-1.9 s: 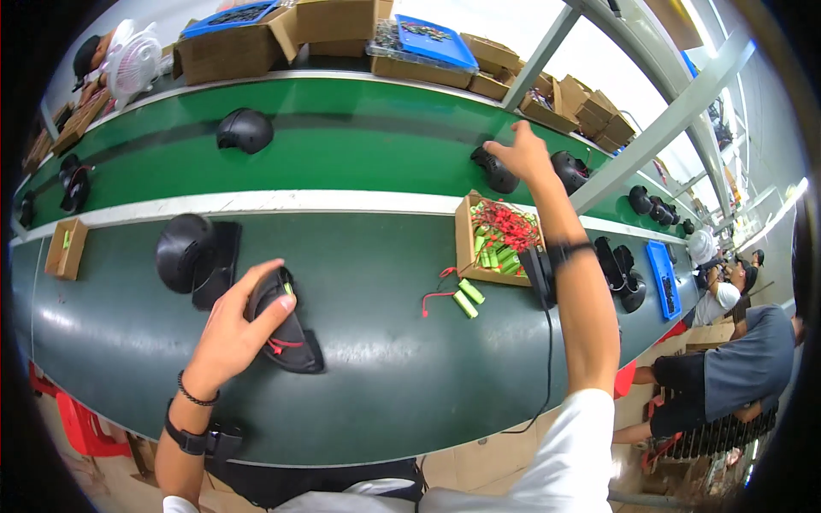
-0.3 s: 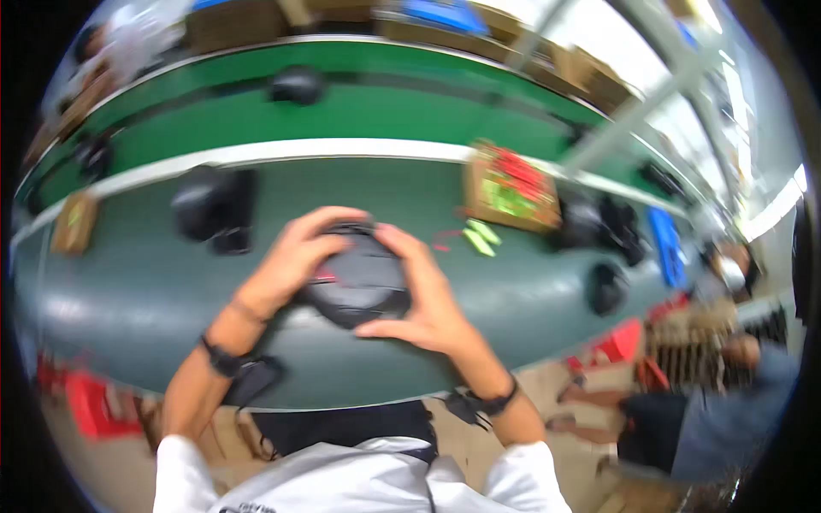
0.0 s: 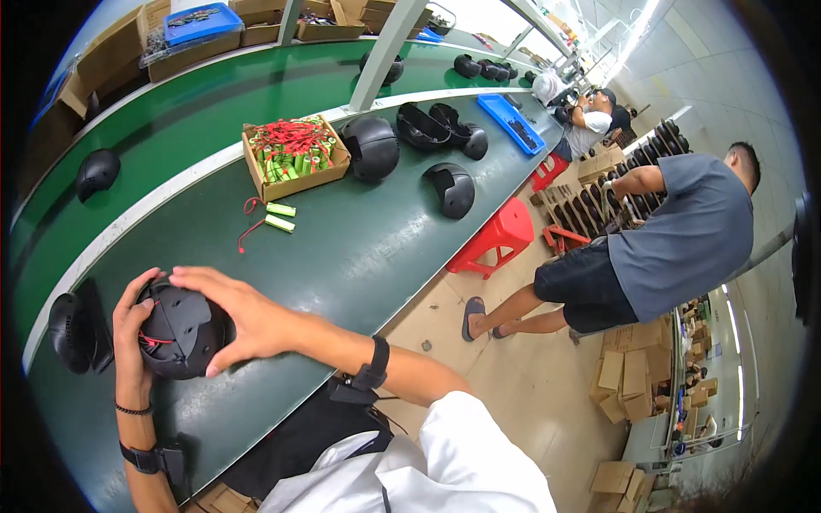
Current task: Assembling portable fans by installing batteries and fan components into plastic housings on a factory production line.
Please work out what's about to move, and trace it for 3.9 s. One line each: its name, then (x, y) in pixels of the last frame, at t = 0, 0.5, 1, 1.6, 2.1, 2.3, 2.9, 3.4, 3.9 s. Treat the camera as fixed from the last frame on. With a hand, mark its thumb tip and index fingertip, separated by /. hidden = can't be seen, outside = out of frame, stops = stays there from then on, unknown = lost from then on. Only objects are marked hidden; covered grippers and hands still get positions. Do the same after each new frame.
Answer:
black plastic housing with motor: (160, 331) (166, 334) (161, 309) (64, 211) (89, 172) stops
black curved plastic cover: (200, 331) (196, 320) (180, 284) (73, 202) (106, 146) stops
left hand: (150, 307)/(160, 269) (156, 300)/(170, 274) (135, 278)/(142, 256) (45, 207)/(50, 216) (58, 290)/(60, 261) (311, 453)/(319, 448) (279, 394)/(286, 390) (258, 410)/(265, 400) outside/(257, 496)
right hand: (219, 377)/(179, 271) (216, 381)/(179, 278) (222, 355)/(212, 257) (314, 292)/(320, 260) (306, 289)/(313, 267) (289, 289)/(297, 266) (310, 308)/(316, 284) (305, 292)/(310, 275) (305, 286)/(304, 263)

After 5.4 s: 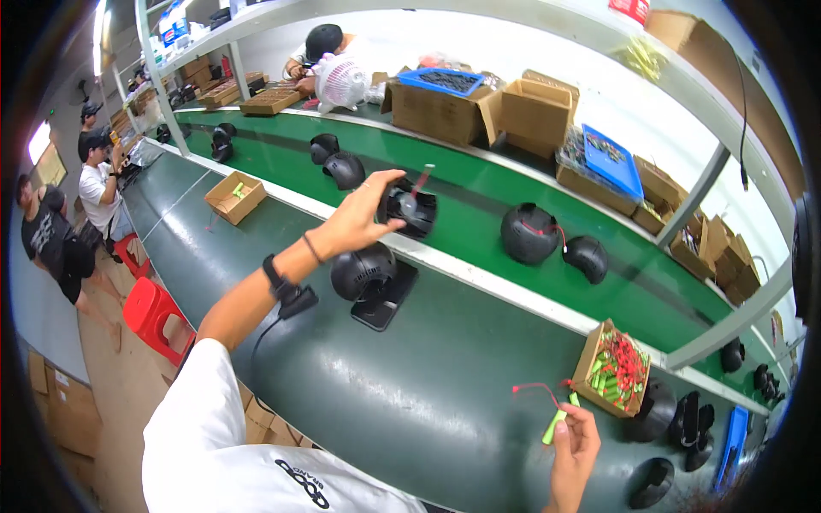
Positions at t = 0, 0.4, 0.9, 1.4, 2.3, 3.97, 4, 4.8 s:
black plastic housing with motor: (408, 208) (477, 378) (481, 396) (475, 398) (473, 393) (496, 374) (495, 372) (491, 350)
green battery with red wire: (554, 427) (485, 387) (471, 408) (455, 394) (460, 385) (469, 376) (467, 374) (465, 345)
left hand: (401, 227)/(402, 173) (467, 407)/(488, 342) (470, 425)/(499, 368) (431, 393)/(480, 354) (441, 404)/(446, 395) (464, 387)/(491, 334) (463, 388)/(490, 334) (471, 358)/(466, 314)
right hand: (549, 428)/(558, 410) (482, 398)/(505, 380) (463, 420)/(475, 402) (463, 422)/(479, 376) (459, 412)/(495, 365) (484, 413)/(489, 415) (483, 412)/(487, 414) (470, 388)/(472, 393)

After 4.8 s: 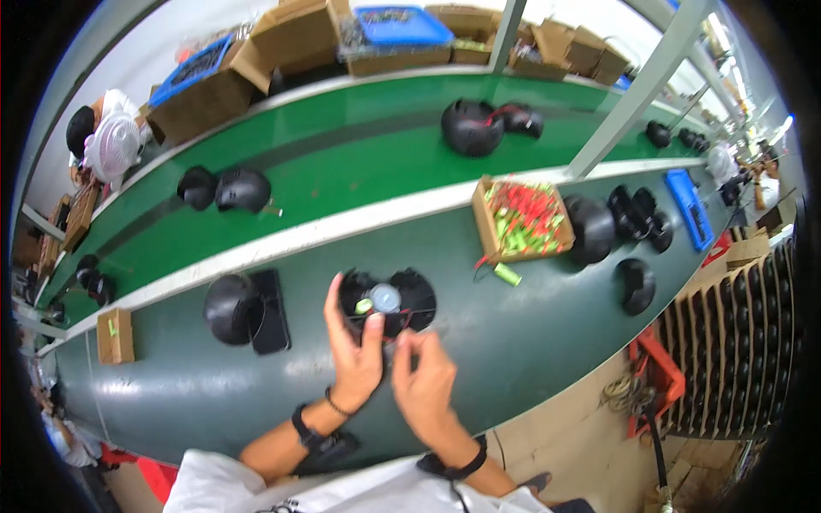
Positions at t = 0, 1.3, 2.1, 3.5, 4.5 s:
black plastic housing with motor: (386, 301) (348, 304) (358, 331) (460, 111) (460, 111)
black curved plastic cover: (520, 119) (504, 164) (398, 331) (480, 110) (480, 110)
black plastic housing with motor: (242, 190) (242, 190) (242, 190) (287, 206) (413, 349)
green battery with red wire: (364, 305) (358, 279) hidden hidden hidden
green battery with red wire: (507, 274) (507, 274) (507, 274) (485, 301) (463, 347)
left hand: (378, 314)/(343, 276) (346, 289)/(362, 253) (374, 304)/(394, 279) (291, 218)/(300, 162) (393, 348)/(388, 284)
right hand: (401, 337)/(406, 339) (482, 197)/(531, 140) (376, 385)/(409, 284) (499, 308)/(509, 298) (463, 350)/(467, 316)

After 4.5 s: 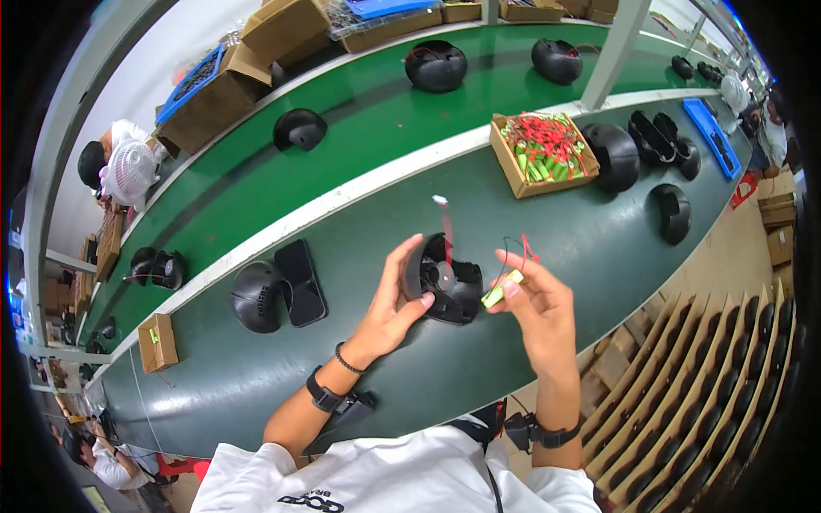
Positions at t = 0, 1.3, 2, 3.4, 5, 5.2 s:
black plastic housing with motor: (443, 282) (418, 274) (410, 269) (419, 281) (428, 264) (422, 259)
green battery with red wire: (502, 289) (365, 288) (402, 284) (409, 287) (422, 264) (422, 266)
left hand: (430, 299)/(417, 235) (333, 254)/(339, 258) (389, 300)/(381, 285) (397, 292)/(393, 288) (433, 283)/(413, 225) (436, 285)/(409, 222)
right hand: (499, 287)/(499, 252) (399, 288)/(399, 262) (424, 300)/(424, 244) (423, 310)/(441, 252) (467, 278)/(463, 261) (464, 282)/(466, 273)

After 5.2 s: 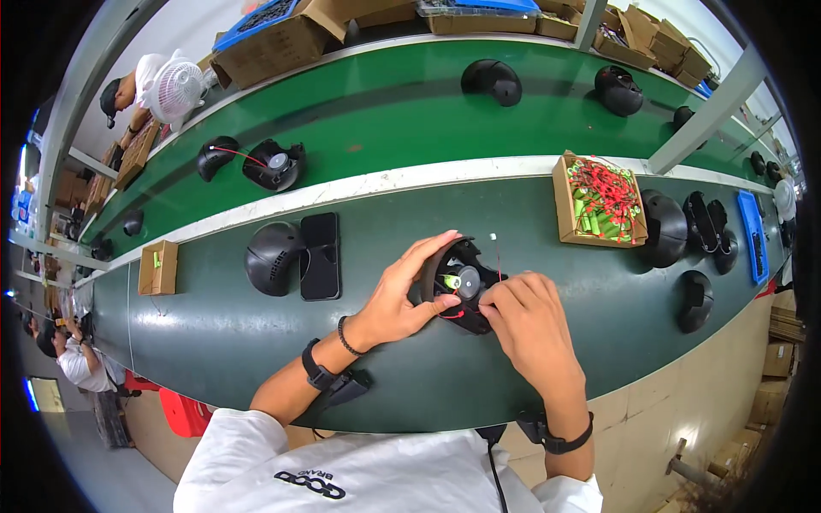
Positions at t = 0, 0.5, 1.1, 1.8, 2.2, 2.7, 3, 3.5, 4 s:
black plastic housing with motor: (458, 283) (440, 258) (413, 252) (418, 275) (426, 282) (430, 284) (436, 252) (478, 91) (507, 105)
black curved plastic cover: (491, 81) (491, 81) (491, 81) (493, 126) (461, 268) (469, 275) (465, 246) (496, 87) (529, 96)
black plastic housing with motor: (275, 164) (275, 164) (275, 164) (275, 164) (275, 164) (275, 164) (275, 164) (377, 140) (447, 166)
green battery with red wire: (450, 281) (435, 286) (381, 227) (441, 254) hidden hidden hidden hidden hidden
left hand: (458, 303)/(451, 232) (449, 296)/(417, 231) (373, 227)/(387, 211) (431, 265)/(438, 230) (446, 272)/(458, 239) (447, 249)/(460, 236) (435, 204)/(440, 190) (364, 158)/(341, 135) (427, 198)/(389, 147)
right hand: (486, 309)/(492, 302) (465, 295)/(470, 290) (404, 331)/(403, 325) (494, 124)/(509, 96) (474, 284)/(475, 240) (485, 262)/(489, 236) (440, 291)/(494, 195) (469, 120)/(513, 67) (606, 222)/(602, 223)

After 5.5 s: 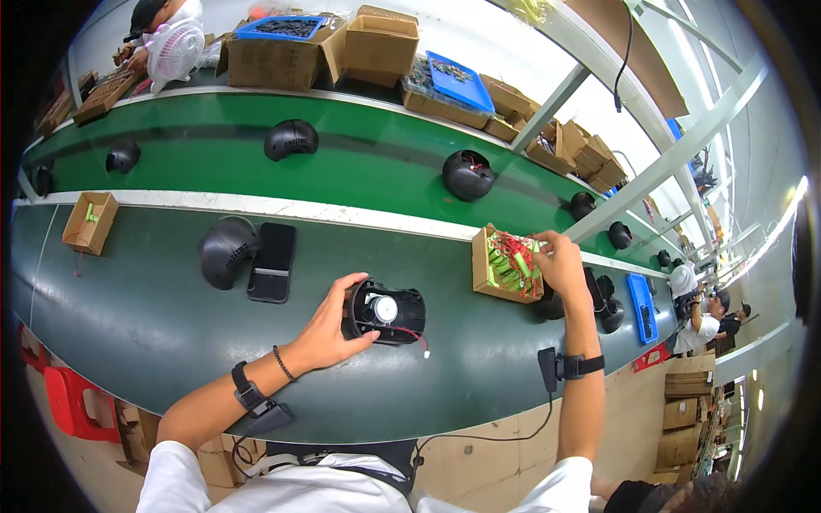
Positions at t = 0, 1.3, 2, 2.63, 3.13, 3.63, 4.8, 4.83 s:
green battery with red wire: hidden (576, 233) (474, 296) (385, 329) (375, 323) (366, 317) (370, 309) (370, 308)
left hand: (375, 337)/(363, 274) (374, 336)/(366, 268) (375, 339)/(370, 273) (379, 346)/(379, 279) (336, 332)/(368, 282) (353, 329)/(348, 322) (363, 329)/(362, 320) (363, 328)/(364, 319)
right hand: (535, 256)/(539, 236) (570, 229)/(570, 214) (480, 296)/(495, 271) (386, 334)/(396, 324) (375, 338)/(363, 324) (373, 336)/(380, 300) (374, 331)/(400, 289) (374, 330)/(400, 288)

